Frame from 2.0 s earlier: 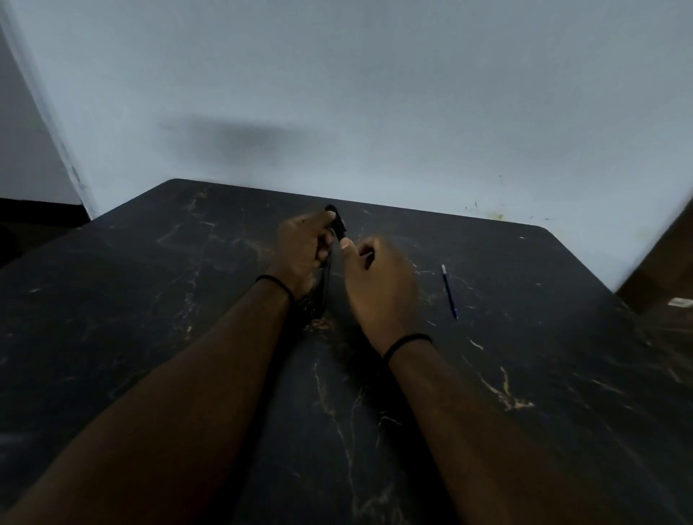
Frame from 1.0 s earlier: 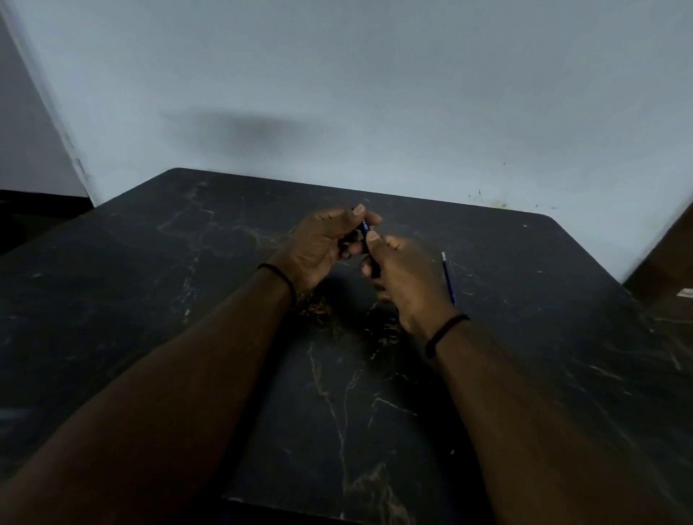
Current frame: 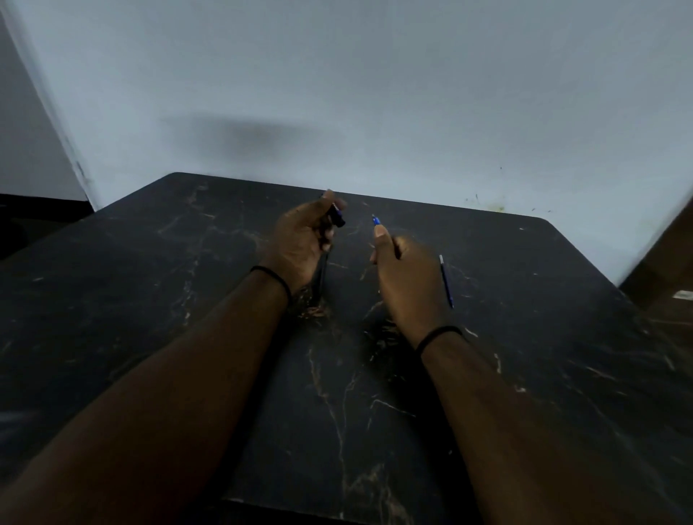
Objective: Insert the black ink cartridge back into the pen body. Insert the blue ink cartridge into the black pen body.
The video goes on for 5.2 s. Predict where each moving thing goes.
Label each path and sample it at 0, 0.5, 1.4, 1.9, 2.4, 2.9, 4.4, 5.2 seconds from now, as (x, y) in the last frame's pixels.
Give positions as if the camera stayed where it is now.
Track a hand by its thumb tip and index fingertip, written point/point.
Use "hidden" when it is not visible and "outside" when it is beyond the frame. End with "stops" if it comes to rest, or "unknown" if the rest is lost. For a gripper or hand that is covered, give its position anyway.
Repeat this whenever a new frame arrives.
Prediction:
black pen body: (395, 249) (411, 246) (380, 261) (373, 248) (377, 253) (378, 252) (377, 252) (408, 250)
black pen cap with blue clip: (336, 214) (337, 238) (340, 280) stops
black pen grip with blue tip: (377, 224) (397, 221) (368, 226) (360, 218) (364, 216) (363, 216) (362, 217) (348, 239)
left hand: (329, 198)/(343, 211) (362, 261)/(360, 258) (367, 213)/(384, 213) (363, 212)/(374, 217) (365, 216)/(380, 211) (363, 215)/(378, 213) (361, 216)/(376, 213) (357, 227)/(347, 229)
right hand: (383, 225)/(380, 262) (402, 222)/(397, 260) (376, 238)/(351, 253) (367, 239)/(353, 251) (364, 242)/(367, 242) (365, 236)/(366, 240) (370, 236)/(366, 236) (394, 235)/(390, 254)

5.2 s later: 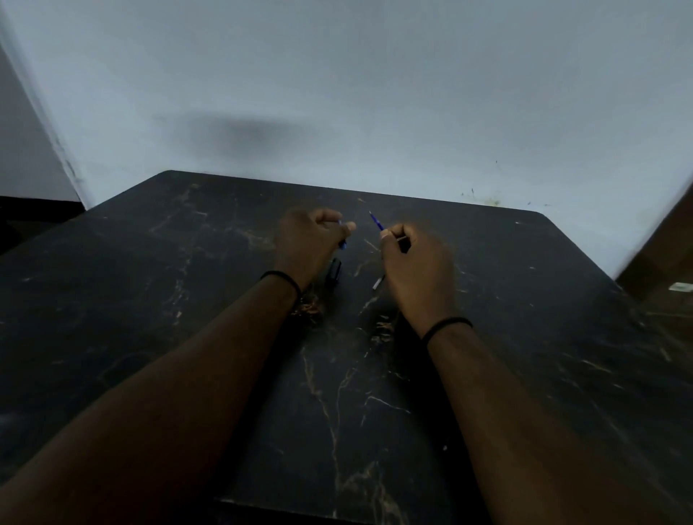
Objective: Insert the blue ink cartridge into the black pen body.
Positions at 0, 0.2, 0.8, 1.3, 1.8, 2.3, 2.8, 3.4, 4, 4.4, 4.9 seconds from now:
black pen body: (402, 245) (405, 243) (418, 233) (390, 253) (365, 225) (371, 227) stops
black pen grip with blue tip: (342, 235) hidden hidden hidden (373, 276) stops
blue ink cartridge: (380, 226) (385, 227) (409, 210) (400, 205) (418, 193) (455, 216) (449, 219) (452, 249) (449, 272) stops
left hand: (350, 222)/(340, 225) (366, 257)/(358, 246) (374, 244)/(379, 238) (398, 244)/(400, 255) (378, 232)/(374, 230) stops
right hand: (388, 230)/(384, 249) (390, 230)/(391, 251) (410, 211)/(403, 217) (398, 205)/(397, 209) (421, 186)/(421, 183) (456, 212)/(455, 221) (453, 214)/(450, 214) (457, 255)/(464, 262) (453, 262)/(461, 275) stops

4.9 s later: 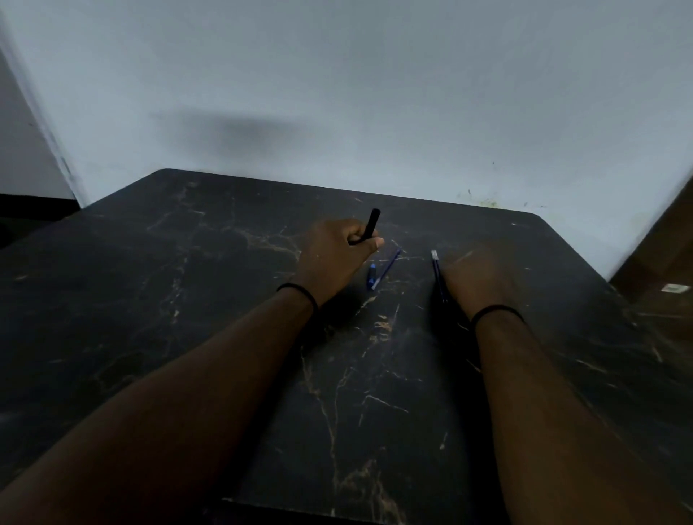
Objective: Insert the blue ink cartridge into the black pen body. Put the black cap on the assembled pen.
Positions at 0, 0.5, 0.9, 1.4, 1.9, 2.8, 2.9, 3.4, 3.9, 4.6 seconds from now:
black pen body: (369, 227) (369, 227) (368, 227) (369, 227) (368, 227) (365, 227) (365, 227) (357, 224) (358, 227) (352, 216)
blue ink cartridge: (387, 268) (387, 268) (387, 268) (387, 268) (386, 271) (408, 232) (411, 227) (431, 192) (417, 195) (361, 202)
left hand: (379, 236)/(373, 235) (379, 236)/(374, 237) (378, 235)/(370, 239) (378, 235)/(372, 237) (377, 236)/(374, 234) (376, 236)/(370, 240) (375, 236)/(369, 240) (367, 230)/(362, 225) (368, 231)/(366, 220) (362, 222)/(361, 221)
right hand: (447, 263)/(454, 273) (445, 254)/(453, 272) (408, 250)/(398, 243) (470, 254)/(462, 257) (399, 266)/(383, 259) (382, 263)/(394, 258) (379, 265)/(394, 261) (415, 202)/(421, 199) (403, 202)/(408, 203) (366, 252)/(385, 262)

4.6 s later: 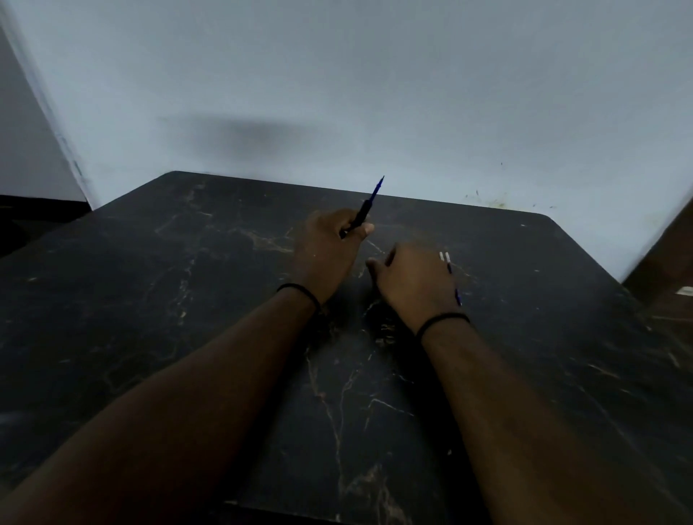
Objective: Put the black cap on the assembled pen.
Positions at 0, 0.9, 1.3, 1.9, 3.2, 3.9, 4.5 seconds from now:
black pen body: (358, 218) (347, 221) (350, 221) (353, 221) (367, 227) (380, 235) (382, 235)
black pen grip with blue tip: hidden (419, 198) (419, 202) (415, 204) (399, 200) (406, 205) (408, 205)
left hand: (369, 223)/(367, 223) (350, 221)/(349, 219) (349, 219)/(349, 216) (350, 219)/(348, 211) (377, 232)/(377, 224) (386, 246)/(389, 234) (386, 246)/(388, 237)
right hand: (372, 254)/(391, 264) (421, 203)/(421, 190) (421, 205)/(424, 190) (413, 207)/(415, 192) (394, 206)/(404, 186) (402, 209)/(409, 201) (405, 205)/(414, 194)

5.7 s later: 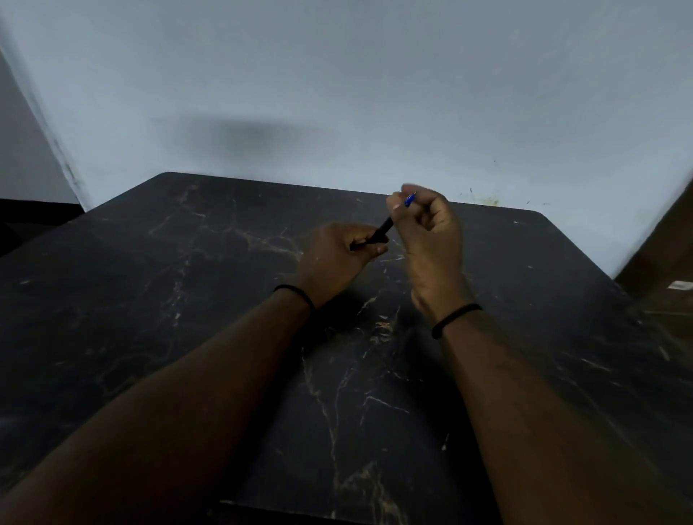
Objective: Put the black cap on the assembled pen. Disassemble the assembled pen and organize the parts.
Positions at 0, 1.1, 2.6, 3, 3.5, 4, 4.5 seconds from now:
black pen body: (375, 236) (374, 230) (388, 246) (368, 255) (357, 259) (365, 244) (381, 242)
black pen cap with blue clip: hidden hidden hidden (314, 215) (317, 213) (341, 213) (355, 221)
black pen grip with blue tip: (403, 208) (404, 205) (389, 193) (341, 239) (332, 242) hidden hidden
left hand: (380, 245)/(383, 235) (380, 234)/(375, 243) (365, 249)/(340, 262) (305, 192)/(311, 216) (308, 197)/(314, 219) (328, 197)/(343, 209) (348, 210)/(353, 219)
right hand: (393, 202)/(400, 192) (396, 206)/(388, 201) (384, 215)/(385, 218) (353, 249)/(357, 268) (342, 252)/(345, 270) (356, 241)/(360, 248) (369, 234)/(371, 254)

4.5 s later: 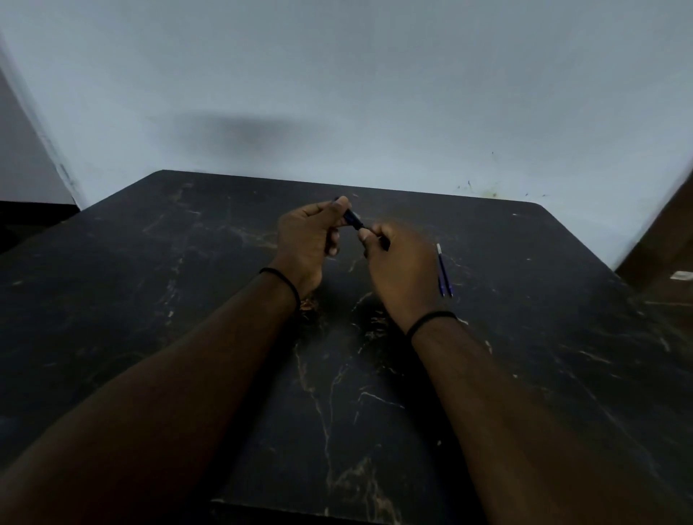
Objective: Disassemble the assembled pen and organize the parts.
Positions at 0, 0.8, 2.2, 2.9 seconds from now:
black pen body: (376, 236) (366, 241) (368, 270) (369, 269)
black pen cap with blue clip: (349, 215) (336, 218) (368, 249) (368, 249)
left hand: (342, 205)/(348, 214) (319, 183)/(326, 220) (358, 249)/(352, 261) (359, 247)/(354, 262)
right hand: (363, 228)/(366, 249) (356, 233)/(358, 248) (370, 258)/(373, 267) (366, 256)/(373, 258)

